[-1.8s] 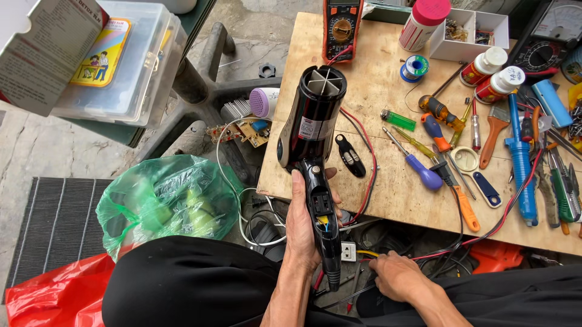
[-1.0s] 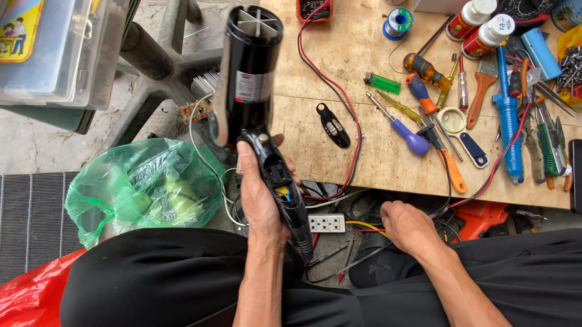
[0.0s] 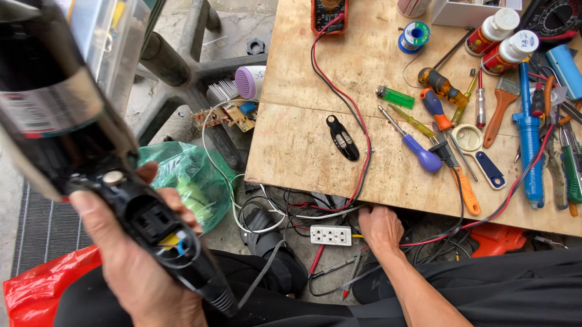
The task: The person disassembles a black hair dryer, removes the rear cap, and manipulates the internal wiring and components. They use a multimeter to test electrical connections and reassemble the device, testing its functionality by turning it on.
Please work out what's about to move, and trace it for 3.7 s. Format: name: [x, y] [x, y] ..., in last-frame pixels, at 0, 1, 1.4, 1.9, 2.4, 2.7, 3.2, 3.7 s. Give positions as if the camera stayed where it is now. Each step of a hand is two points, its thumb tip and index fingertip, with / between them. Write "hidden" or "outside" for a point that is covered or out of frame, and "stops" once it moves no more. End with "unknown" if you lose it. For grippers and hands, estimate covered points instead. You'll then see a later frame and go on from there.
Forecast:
black hair dryer: [96, 163] [58, 189] [83, 228] [69, 294] outside outside outside outside
left hand: [79, 209]/[154, 173] [43, 242]/[126, 192] [45, 249]/[90, 193] [49, 274]/[98, 326] outside outside outside outside
right hand: [366, 213]/[374, 221] [360, 199]/[371, 223] [460, 213]/[458, 231] [415, 233]/[414, 230] [326, 242]/[321, 240] [298, 238]/[289, 217] [288, 252]/[294, 259] [259, 235]/[257, 238]

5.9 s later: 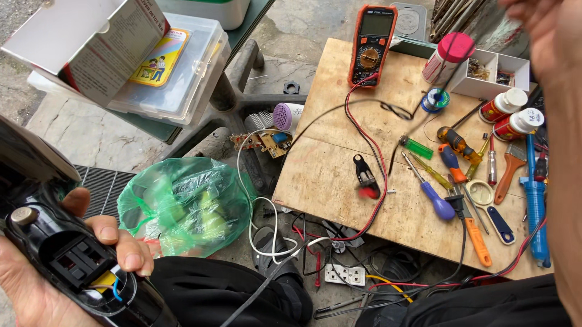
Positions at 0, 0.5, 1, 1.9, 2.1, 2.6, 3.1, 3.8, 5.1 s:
black hair dryer: [41, 218] [46, 249] [169, 204] [339, 142] [324, 114] [261, 62] [308, 47] [296, 90] [349, 143]
black power plug with cord: [457, 204] [457, 204] [457, 204] [478, 218] [480, 222] [466, 205] [457, 209] [387, 258] hidden
white cable with plug: [296, 253] [296, 253] [296, 253] [296, 253] [296, 253] [314, 217] [323, 195] [316, 193] [316, 193]
left hand: outside/[83, 196] [8, 258]/[47, 201] unknown

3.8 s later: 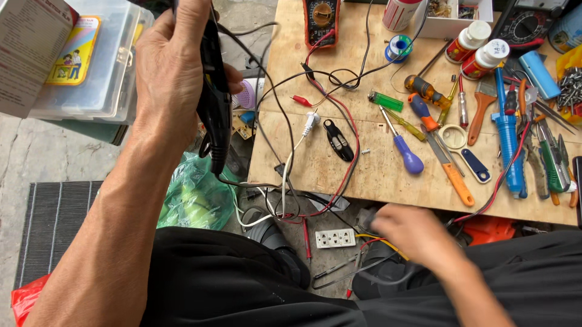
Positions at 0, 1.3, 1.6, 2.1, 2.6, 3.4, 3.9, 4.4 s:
black hair dryer: [211, 64] [302, 112] [303, 114] [304, 125] [329, 130] [336, 129] [354, 141] [339, 170]
black power plug with cord: [368, 219] hidden hidden hidden [347, 239] stops
left hand: outside/[215, 33] [284, 129]/[332, 132] [288, 133]/[334, 135] [285, 141]/[333, 137] [309, 154]/[332, 173] [346, 165]/[326, 167] [359, 170]/[334, 147] [355, 171]/[336, 167]
right hand: [379, 222]/[383, 219] [347, 241]/[352, 241] [347, 240]/[351, 240] [346, 240]/[351, 239] [483, 98]/[446, 91] [469, 81]/[427, 89] [377, 112]/[356, 91] [327, 148]/[325, 138]

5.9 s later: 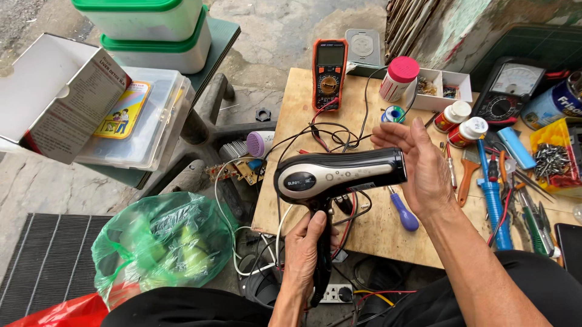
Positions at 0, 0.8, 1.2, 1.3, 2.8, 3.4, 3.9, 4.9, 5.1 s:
black hair dryer: [329, 186] [337, 202] [338, 227] [337, 233] [335, 241] [331, 247] [340, 221] [303, 193] [293, 196]
left hand: [322, 218]/[332, 230] [315, 219]/[343, 237] [314, 230]/[339, 253] [314, 232]/[339, 254] [312, 238]/[339, 250] [317, 241]/[336, 256] [320, 235]/[340, 247] [293, 218]/[322, 217] [283, 223]/[312, 215]
right hand: [420, 124]/[383, 131] [440, 131]/[368, 146] [432, 160]/[337, 178] [436, 168]/[335, 186] [429, 175]/[333, 192] [433, 185]/[330, 206] [447, 161]/[355, 178] [331, 321]/[328, 313] [329, 318]/[331, 316]

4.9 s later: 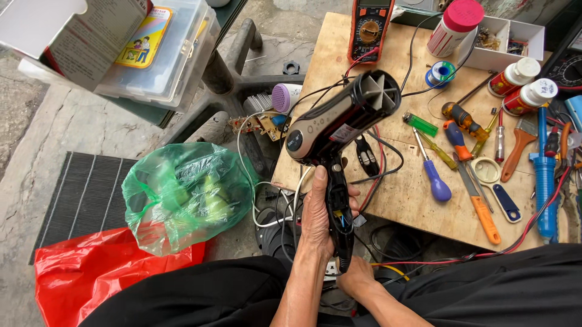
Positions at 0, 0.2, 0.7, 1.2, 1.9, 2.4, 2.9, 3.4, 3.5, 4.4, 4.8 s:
black hair dryer: [333, 150] [322, 151] [315, 152] [319, 148] [306, 157] [324, 155] [320, 147] [317, 147] [318, 145] [364, 153] [376, 162]
left hand: [320, 174]/[351, 177] [309, 178]/[341, 174] [301, 175]/[331, 167] [306, 170]/[336, 173] [299, 181]/[333, 173] [319, 183]/[352, 183] [314, 168]/[349, 168] [313, 166]/[347, 165] [315, 164]/[348, 161] [370, 191]/[373, 182] [384, 208]/[367, 173]
right hand: [345, 282]/[343, 275] [343, 278]/[345, 277] [344, 277]/[343, 274] [351, 269]/[350, 261] [375, 226]/[358, 222] [343, 232]/[358, 213] [338, 224]/[359, 196] [340, 218]/[352, 206] [343, 217]/[352, 208] [397, 126]/[393, 112] [426, 121]/[400, 115]

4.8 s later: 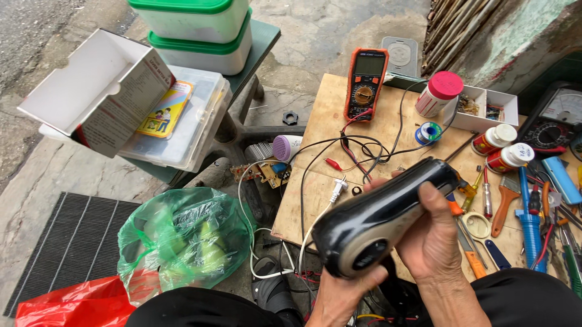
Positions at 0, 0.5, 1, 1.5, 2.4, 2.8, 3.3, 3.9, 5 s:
black hair dryer: [375, 225] [374, 235] [375, 237] [377, 228] [364, 237] [364, 246] [359, 248] [360, 250] [293, 208]
left hand: [384, 273]/[366, 232] [407, 283]/[332, 212] [399, 311]/[330, 226] [371, 276]/[339, 213] [361, 266]/[333, 224] [360, 274]/[343, 218] [343, 264]/[337, 228] [342, 263]/[343, 231] [245, 224]/[260, 209]
right hand: [421, 193]/[396, 182] [411, 166]/[367, 183] [418, 162]/[376, 180] [429, 173]/[389, 169] [416, 188]/[362, 189] [386, 211]/[360, 200] [378, 205]/[346, 212] [372, 203]/[349, 212] [358, 214]/[373, 201]

